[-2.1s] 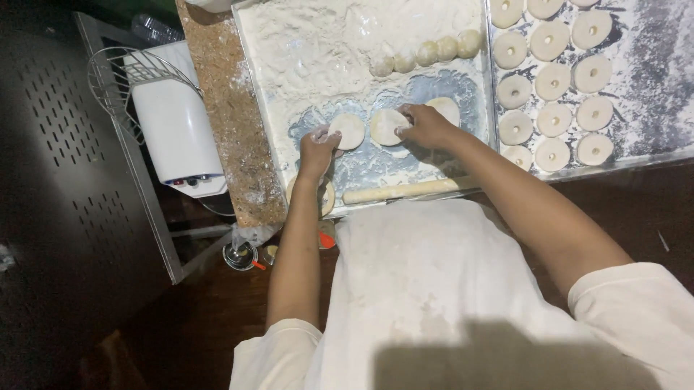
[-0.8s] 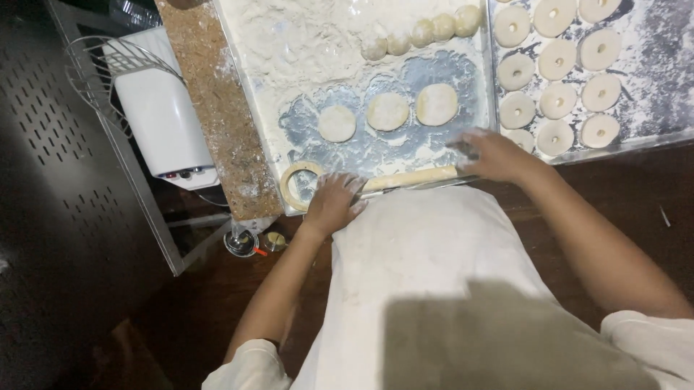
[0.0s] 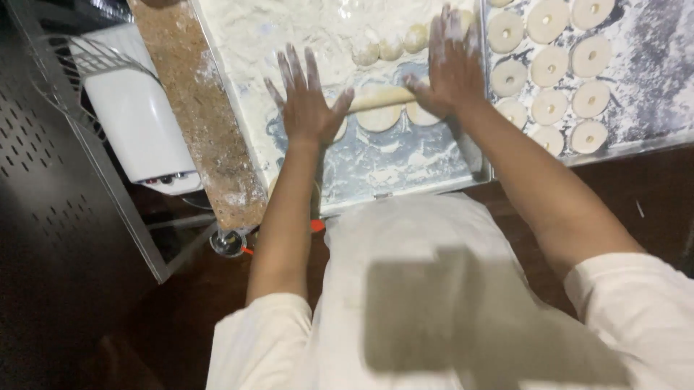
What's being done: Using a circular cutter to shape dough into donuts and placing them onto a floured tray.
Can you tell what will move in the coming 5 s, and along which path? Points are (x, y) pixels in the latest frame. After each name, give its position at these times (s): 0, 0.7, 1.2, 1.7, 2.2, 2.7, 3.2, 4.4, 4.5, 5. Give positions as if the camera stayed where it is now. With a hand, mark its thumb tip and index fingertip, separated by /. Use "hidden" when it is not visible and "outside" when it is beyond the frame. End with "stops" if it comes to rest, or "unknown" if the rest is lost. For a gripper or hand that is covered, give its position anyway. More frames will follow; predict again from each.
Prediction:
round dough piece: (337, 126) (337, 126) (337, 126) (337, 126) (304, 150) (290, 119) (302, 111) (309, 97) (319, 158) (333, 147)
wooden rolling pin: (380, 99) (386, 102) (398, 170) (405, 180) (403, 180) (403, 175) (406, 167) (409, 156) (401, 181) (397, 179)
beige ring cutter: (294, 194) (294, 194) (299, 210) (330, 141) (300, 154) (287, 122) (300, 112) (309, 100) (317, 154) (328, 142)
left hand: (354, 95)/(307, 55) (372, 134)/(325, 92) (332, 218)/(291, 179) (353, 162)/(323, 116) (332, 162)/(295, 130) (334, 139)/(286, 105) (342, 149)/(306, 104) (339, 138)/(304, 108) (341, 145)/(302, 114) (348, 148)/(310, 117)
right hand: (403, 82)/(436, 25) (413, 127)/(440, 73) (414, 190)/(437, 152) (418, 186)/(430, 158) (418, 180)/(427, 154) (417, 177)/(428, 149) (419, 169)/(441, 149) (425, 166)/(443, 142) (422, 165)/(441, 145) (423, 168)/(440, 149)

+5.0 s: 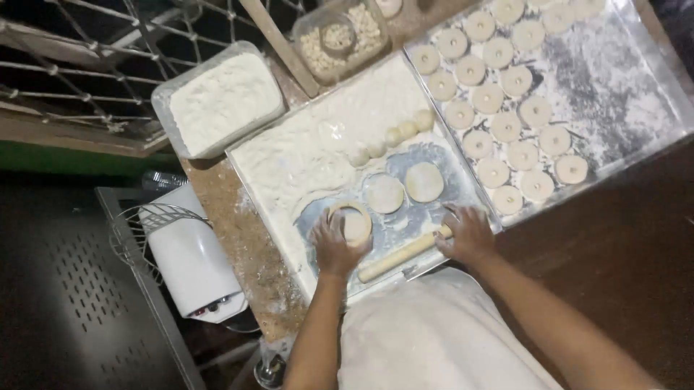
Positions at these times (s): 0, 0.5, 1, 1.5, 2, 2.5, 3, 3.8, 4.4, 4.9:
round dough piece: (352, 225) (327, 189) (328, 212) (335, 203) stops
round dough piece: (384, 194) (384, 194) (384, 194) (384, 194) (400, 190) (374, 177) (369, 187) (426, 167) (443, 162) (443, 162)
round dough piece: (424, 182) (424, 182) (424, 182) (424, 182) (424, 182) (424, 182) (424, 182) (424, 182) (424, 182) (438, 194)
wooden rolling pin: (420, 245) (423, 230) (425, 240) (419, 236) (424, 235) (422, 238) (422, 237) (435, 228) (441, 230) (442, 229)
beige ring cutter: (348, 224) (327, 196) (329, 215) (394, 198) (390, 192) (368, 185) (366, 198) (399, 182) (434, 181) (440, 183)
left hand: (367, 226)/(329, 209) (361, 219)/(328, 205) (361, 215)/(319, 204) (408, 210)/(387, 176) (398, 220)/(380, 185) (391, 208)/(372, 187) (396, 209)/(369, 183) (406, 213)/(385, 183) (449, 201)/(423, 169) (434, 199)/(439, 156)
right hand: (439, 227)/(449, 207) (442, 234)/(451, 213) (439, 223)/(450, 209) (438, 220)/(450, 207) (439, 229)/(447, 212) (441, 242)/(445, 219) (436, 227)/(449, 212) (439, 224)/(451, 210) (448, 221)/(457, 210) (455, 210)/(462, 202)

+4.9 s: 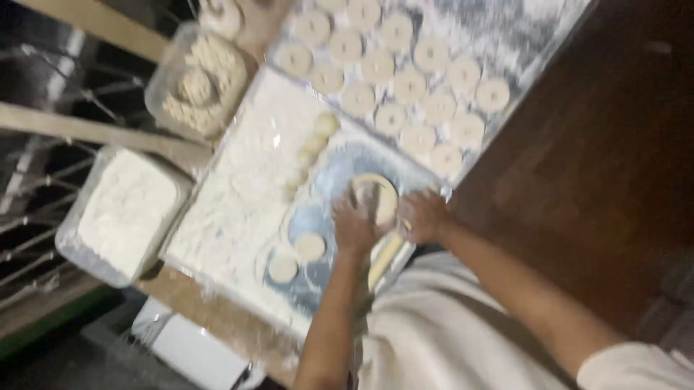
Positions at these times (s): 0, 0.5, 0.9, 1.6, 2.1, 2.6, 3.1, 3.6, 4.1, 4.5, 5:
round dough piece: (283, 268) (283, 268) (283, 268) (283, 268) (283, 268) (283, 268) (283, 268) (283, 268) (282, 282) (275, 261) (295, 272)
round dough piece: (309, 246) (309, 246) (309, 246) (309, 246) (309, 246) (309, 246) (307, 273) (344, 255) (329, 217) stops
round dough piece: (381, 203) (375, 200) (383, 229) (389, 197) (367, 165) (344, 202) (343, 183) stops
wooden rolling pin: (398, 237) (399, 255) (402, 276) (402, 252) (401, 233) (402, 254) (394, 254) (397, 255) (392, 260) stops
beige ring cutter: (373, 198) (368, 200) (374, 227) (379, 196) (360, 167) (351, 205) (309, 249) (342, 236) (284, 277) (279, 259) (317, 324)
left hand: (377, 212)/(357, 176) (390, 207)/(357, 180) (383, 221)/(360, 182) (389, 218)/(368, 180) (383, 209)/(365, 172) (386, 210)/(351, 187) (336, 252)/(289, 249) (352, 242)/(320, 227) (316, 273)/(267, 285) (312, 267)/(261, 276) (339, 334)/(291, 335)
right hand: (401, 213)/(404, 202) (400, 224)/(403, 217) (404, 232)/(404, 223) (407, 232)/(406, 221) (403, 229)/(408, 221) (402, 232)/(399, 218) (400, 222)/(405, 222) (401, 209)/(402, 199) (401, 226)/(404, 224) (405, 276)/(400, 257) (390, 295)/(390, 281)

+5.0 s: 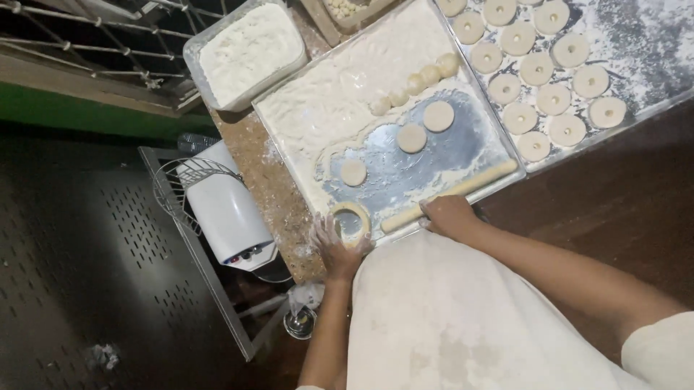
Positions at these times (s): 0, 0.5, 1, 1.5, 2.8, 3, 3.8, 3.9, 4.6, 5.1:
small metal cone cutter: hidden hidden (392, 185) (382, 176) (346, 176) (339, 175) (350, 169) (350, 177) (406, 140) (412, 138)
left hand: (370, 233)/(330, 212) (377, 197)/(352, 179) (396, 185)/(397, 174) (375, 186)/(379, 181) (340, 172)/(346, 170) (335, 169)/(341, 167) (353, 170)/(358, 171) (354, 170)/(360, 171) (418, 131)/(422, 132) (422, 125)/(426, 129)
right hand: (428, 227)/(434, 216) (437, 214)/(436, 207) (437, 189)/(441, 183) (410, 180)/(411, 172) (411, 197)/(411, 188) (425, 204)/(428, 196) (425, 199)/(433, 194) (433, 192)/(440, 188) (457, 178)/(465, 175) (459, 176)/(466, 175)

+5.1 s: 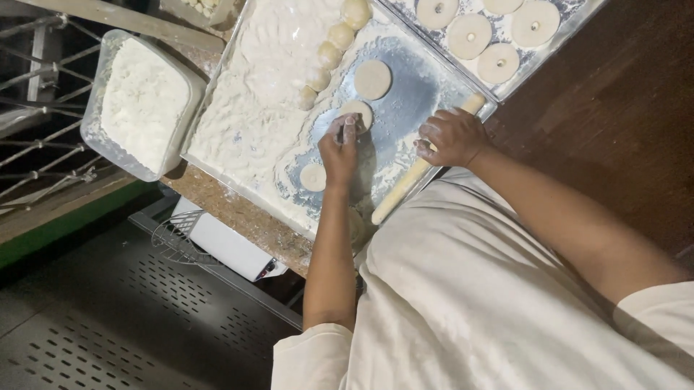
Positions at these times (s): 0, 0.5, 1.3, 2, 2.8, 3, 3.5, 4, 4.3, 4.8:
round dough piece: (313, 177) (313, 177) (313, 177) (313, 177) (313, 177) (313, 177) (318, 176) (317, 206) (331, 213) (348, 197)
round dough piece: (372, 79) (372, 79) (372, 79) (372, 79) (372, 79) (372, 79) (372, 77) (385, 98) (389, 89) outside
small metal cone cutter: (355, 118) (347, 123) (402, 130) (370, 84) (385, 155) (367, 171) (395, 172) stops
left hand: (349, 119)/(358, 116) (340, 118)/(350, 116) (406, 148)/(408, 137) (368, 81)/(375, 78) (387, 170)/(388, 165) (363, 184)/(361, 178) (325, 191)/(303, 183) (326, 214)/(306, 212) (341, 219)/(319, 215) (344, 210)/(341, 206)
right hand: (421, 142)/(427, 138) (420, 140)/(427, 136) (423, 136)/(434, 136) (422, 138)/(433, 139) (422, 143)/(431, 142) (417, 140)/(425, 133) (378, 98)/(373, 66) (402, 123)/(388, 115) (407, 103)/(387, 89) outside

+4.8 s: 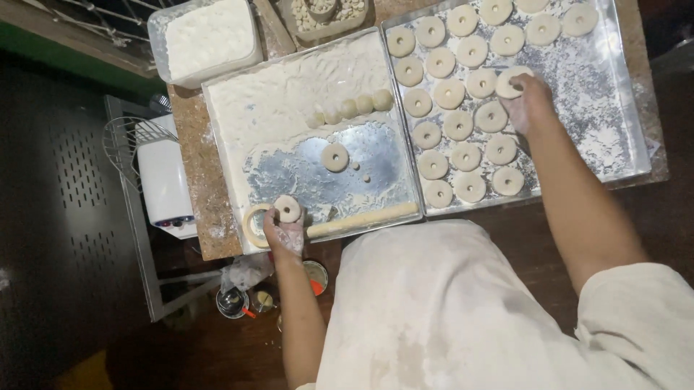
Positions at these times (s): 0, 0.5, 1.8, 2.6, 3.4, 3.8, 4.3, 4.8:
round dough piece: (286, 209) (291, 200) (560, 68) (547, 75) stops
round dough piece: (335, 157) (335, 157) (335, 157) (335, 158) (264, 208) (254, 249) (259, 202) (350, 159)
left hand: (277, 207)/(277, 204) (280, 195)/(284, 193) (349, 157)/(355, 153) (333, 161)/(320, 146) (237, 216)/(249, 193) (223, 254)/(234, 234) (227, 205)/(241, 187) (325, 155)/(325, 137)
right hand: (509, 83)/(518, 73) (510, 95)/(512, 61) (592, 57)/(578, 65) (449, 119)/(446, 106) (320, 188)/(318, 181) (284, 206)/(282, 204) (329, 26)/(325, 26) (373, 97)/(343, 119)

